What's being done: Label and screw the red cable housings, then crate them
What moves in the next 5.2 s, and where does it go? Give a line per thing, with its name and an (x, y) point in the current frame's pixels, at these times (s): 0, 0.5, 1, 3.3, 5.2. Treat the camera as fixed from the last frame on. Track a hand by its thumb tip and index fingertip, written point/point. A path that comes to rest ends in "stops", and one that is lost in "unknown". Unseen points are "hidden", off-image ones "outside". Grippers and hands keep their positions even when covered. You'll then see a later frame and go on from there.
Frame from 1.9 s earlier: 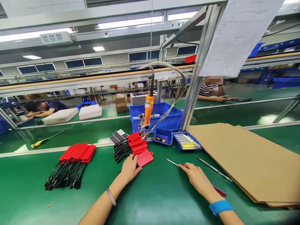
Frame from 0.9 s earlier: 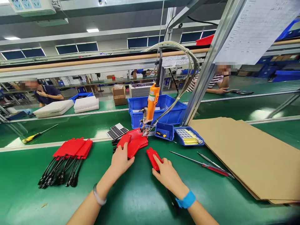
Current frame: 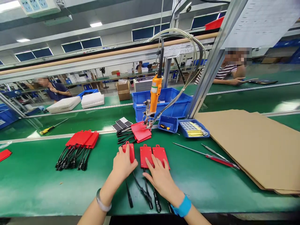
red cable housing: (146, 156) (147, 157) (147, 157) (145, 154) (152, 161)
red cable housing: (128, 152) (141, 170) stops
red cable housing: hidden (143, 133) (120, 158) (121, 155) (121, 155)
red cable housing: hidden hidden (143, 136) (143, 136) (109, 159)
left hand: (134, 159)/(129, 147) (140, 140)/(139, 131) (121, 168)/(116, 158) (146, 157)/(143, 149) (106, 165)/(104, 153)
right hand: (143, 173)/(145, 158) (169, 177)/(167, 166) (163, 172)/(161, 159) (171, 170)/(167, 156) unknown

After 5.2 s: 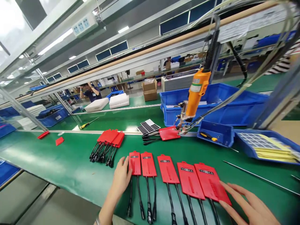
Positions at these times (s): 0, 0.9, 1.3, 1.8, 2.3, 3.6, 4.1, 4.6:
red cable housing: hidden (214, 186) (218, 195) stops
red cable housing: (190, 180) (195, 197) stops
red cable housing: (148, 164) (157, 185) stops
red cable housing: (135, 163) (141, 175) (141, 180) stops
red cable housing: (169, 133) (169, 133) (169, 133) (169, 133) (169, 133) (171, 134) (159, 135) hidden
left hand: (133, 169)/(130, 156) (165, 208)/(156, 173) (129, 192)/(145, 186) (144, 202)/(160, 191) (156, 202)/(157, 195) (166, 144)/(165, 127) (158, 148)/(152, 132) (144, 146)/(149, 142)

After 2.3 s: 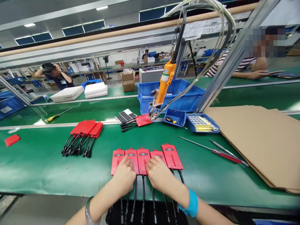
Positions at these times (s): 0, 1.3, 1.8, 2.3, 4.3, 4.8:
red cable housing: hidden hidden hidden (126, 130) (105, 159) (99, 159)
red cable housing: (143, 119) (145, 120) (135, 122) hidden (211, 164) (214, 164)
left hand: (131, 178)/(132, 172) (141, 130)/(141, 116) (134, 133)/(129, 119) (121, 132)/(126, 128) (107, 170)/(101, 159) (97, 168)/(94, 164)

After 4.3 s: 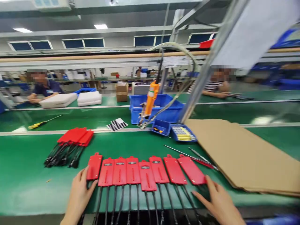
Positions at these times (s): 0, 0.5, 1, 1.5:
red cable housing: (94, 167) (87, 167) (95, 169) (96, 169)
left hand: (96, 179)/(90, 168) (85, 177)/(82, 173) (91, 182)/(89, 172) (97, 185)/(93, 171)
right hand: (197, 191)/(207, 178) (209, 184)/(204, 176) (182, 188)/(182, 176) (201, 182)/(199, 173)

